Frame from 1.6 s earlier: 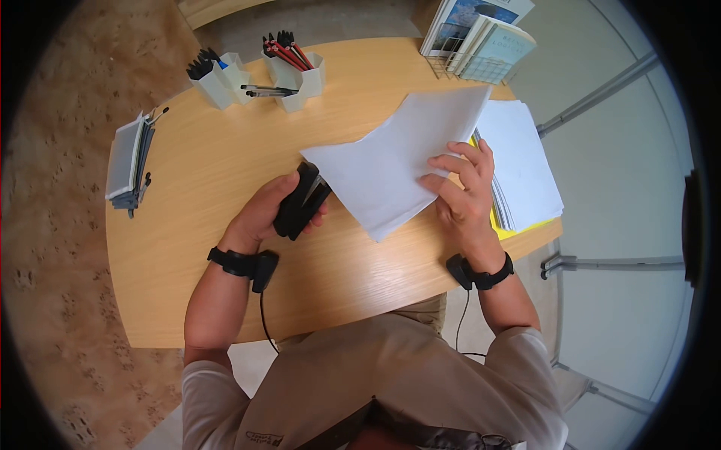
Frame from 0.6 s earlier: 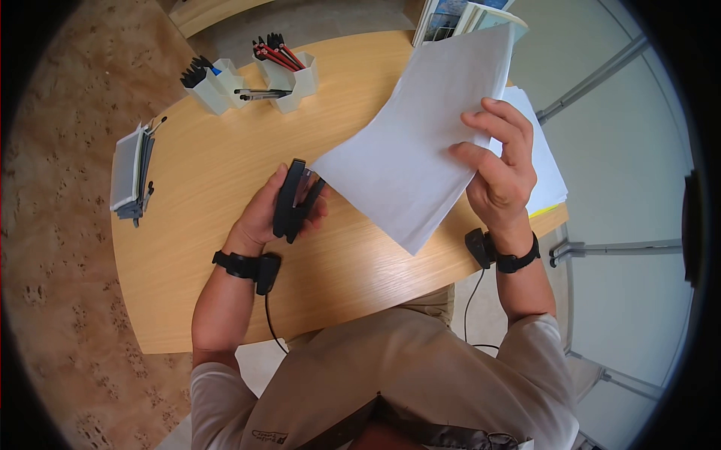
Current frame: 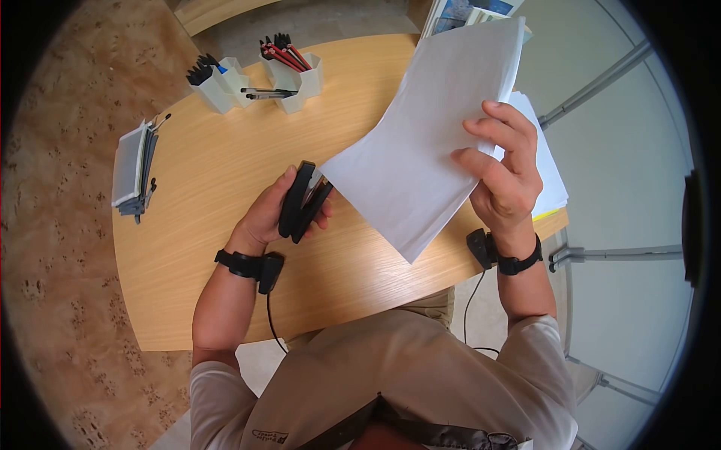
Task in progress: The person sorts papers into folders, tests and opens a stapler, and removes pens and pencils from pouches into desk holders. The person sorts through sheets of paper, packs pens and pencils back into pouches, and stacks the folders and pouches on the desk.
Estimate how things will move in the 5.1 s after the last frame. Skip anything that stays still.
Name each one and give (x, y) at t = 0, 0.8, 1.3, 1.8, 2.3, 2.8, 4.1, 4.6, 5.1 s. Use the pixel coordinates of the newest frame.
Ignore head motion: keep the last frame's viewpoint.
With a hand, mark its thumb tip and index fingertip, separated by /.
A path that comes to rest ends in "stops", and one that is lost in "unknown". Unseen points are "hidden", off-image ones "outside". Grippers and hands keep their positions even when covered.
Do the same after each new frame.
black stapler: (303, 202) (302, 202) (317, 210) (311, 197) (299, 202) (309, 199) (293, 186) (288, 183) (287, 182)
white paper sheets: (414, 145) (396, 145) (382, 170) (397, 122) (408, 117) (409, 119) (427, 137) (543, 126) (525, 149)
left hand: (286, 161)/(328, 190) (296, 177)/(318, 192) (324, 200)/(336, 198) (319, 184)/(326, 182) (292, 180)/(323, 188) (314, 185)/(322, 191) (267, 158)/(303, 169) (259, 155)/(300, 162) (261, 155)/(299, 165)

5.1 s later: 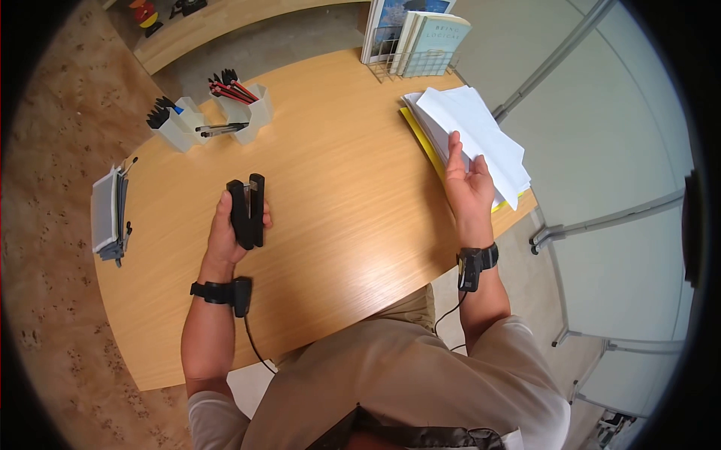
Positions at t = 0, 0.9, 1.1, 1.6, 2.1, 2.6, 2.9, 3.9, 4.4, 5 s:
black stapler: (247, 211) (265, 225) (272, 227) (270, 205) (272, 204) (270, 196) (270, 181) (282, 187) (292, 198) (282, 201)
left hand: (219, 189)/(257, 194) (239, 207)/(281, 206) (266, 213)/(281, 205) (220, 187)/(239, 172) (217, 189)/(234, 172) (232, 196)/(239, 178) (229, 190)/(229, 174) (264, 206)/(260, 186) (282, 218)/(276, 193) (282, 218)/(277, 194)
right hand: (479, 154)/(464, 142) (339, 179)/(329, 165) (283, 227)/(273, 211) (292, 200)/(298, 182) (298, 200)/(299, 178) (302, 190)/(297, 169) (319, 174)/(314, 154) (313, 182)/(306, 163) (306, 198)/(292, 180) (299, 201)/(289, 187)

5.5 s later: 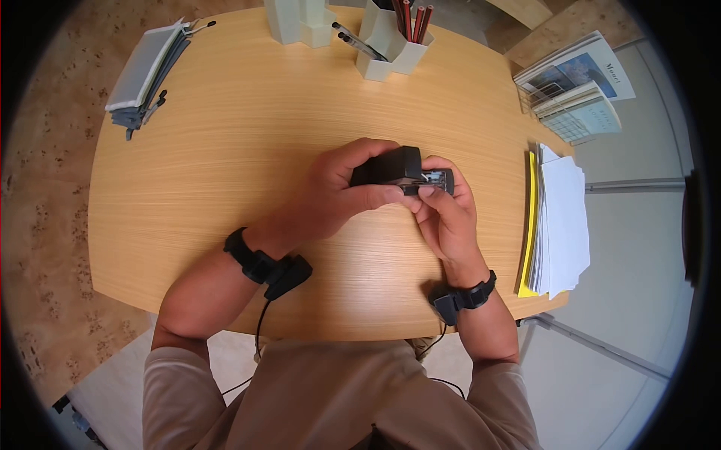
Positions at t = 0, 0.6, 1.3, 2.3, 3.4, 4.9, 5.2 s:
black stapler: (399, 172) (392, 169) (388, 165) (387, 161) (392, 159) (397, 180) (397, 181)
left hand: (392, 194)/(400, 159) (371, 155)/(383, 137) (351, 131)/(362, 111) (310, 104)/(343, 98) (297, 103)/(323, 93) (328, 118)/(343, 114) (323, 116)/(343, 119)
right hand: (425, 188)/(423, 162) (425, 184)/(427, 164) (423, 185)/(434, 164) (427, 184)/(440, 162) (454, 173)/(455, 158) (445, 174)/(452, 150) (446, 173)/(450, 149)

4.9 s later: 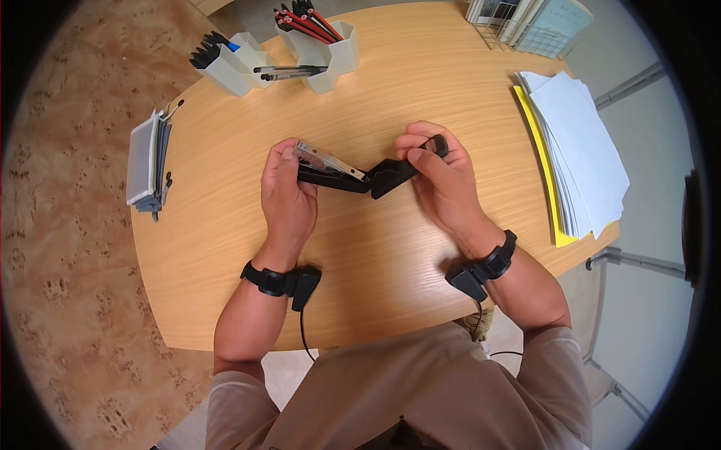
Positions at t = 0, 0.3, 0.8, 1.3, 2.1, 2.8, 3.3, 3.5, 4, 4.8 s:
black stapler: (368, 178) (369, 179) (368, 178) (372, 184) (372, 226) (372, 217) (379, 211) (381, 210) (374, 193) (363, 182)
left hand: (287, 150)/(300, 140) (281, 151)/(302, 145) (281, 150)/(308, 144) (294, 150)/(317, 145) (347, 182)/(356, 189) (340, 179)/(357, 174) (329, 175)/(354, 163) (329, 178)/(354, 162) (341, 186)/(372, 166) (354, 209)/(375, 175)
right hand: (412, 153)/(409, 126) (412, 152)/(407, 126) (402, 167)/(401, 137) (399, 167)/(398, 139) (370, 206)/(368, 188) (383, 197)/(386, 175) (382, 196)/(389, 176) (381, 199)/(389, 180) (378, 191)/(381, 157) (379, 185)/(373, 156)

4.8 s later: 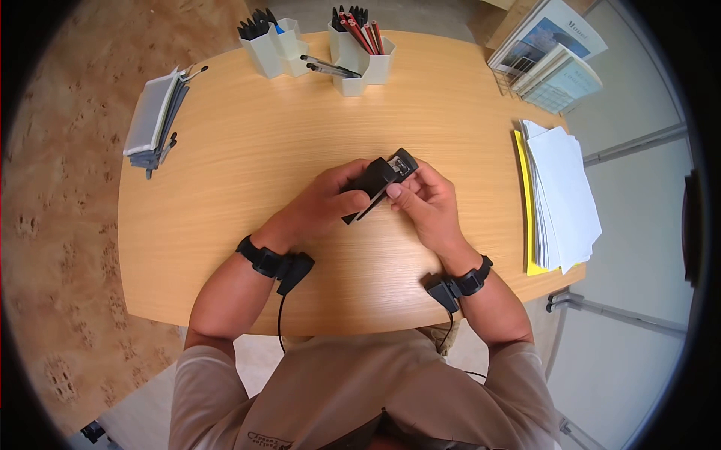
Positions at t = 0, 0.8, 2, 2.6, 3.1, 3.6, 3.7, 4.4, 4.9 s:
black stapler: (377, 182) (367, 192) (375, 203) (376, 196) (375, 198) (374, 199) (374, 197) (379, 189) (377, 187)
left hand: (372, 201)/(386, 179) (339, 154)/(382, 188) (362, 165)/(390, 198) (355, 160)/(378, 182) (359, 165)/(377, 192) (361, 166)/(381, 190) (360, 166)/(381, 185) (383, 197)/(393, 177) (382, 193)/(372, 196)
right hand: (389, 188)/(388, 162) (390, 188)/(384, 169) (418, 165)/(401, 197) (423, 163)/(402, 189) (429, 161)/(402, 187) (415, 172)/(405, 178) (409, 175)/(402, 176) (400, 179)/(384, 167) (395, 183)/(381, 170)

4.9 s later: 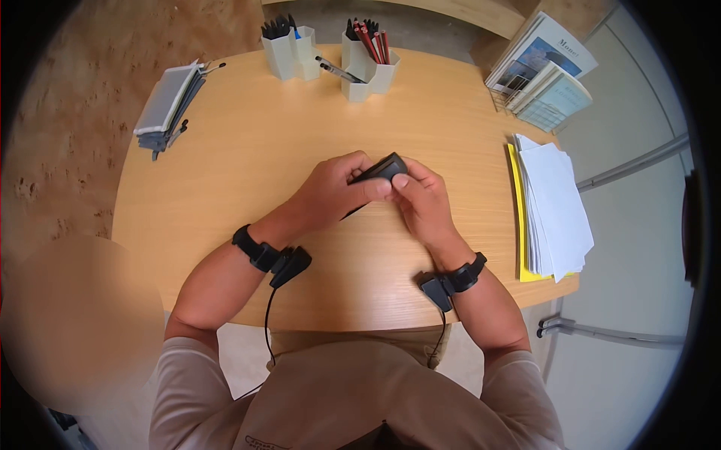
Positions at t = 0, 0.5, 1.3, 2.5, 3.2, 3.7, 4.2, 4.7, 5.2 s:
black stapler: (376, 179) (379, 184) (383, 190) (384, 197) (386, 195) (385, 190) (389, 181) (365, 167) (381, 164)
left hand: (380, 182)/(370, 188) (371, 167)/(376, 190) (386, 184)/(378, 203) (389, 184)/(390, 204) (389, 186)/(392, 200) (393, 188)/(394, 187) (392, 193)/(393, 175) (337, 134)/(359, 136) (360, 173)/(361, 141)
right hand: (393, 175)/(380, 164) (413, 162)/(395, 169) (412, 155)/(397, 168) (401, 160)/(398, 183) (401, 159)/(399, 182) (402, 163)/(401, 176) (385, 174)/(392, 167) (396, 170)/(399, 165) (396, 173)/(400, 151)

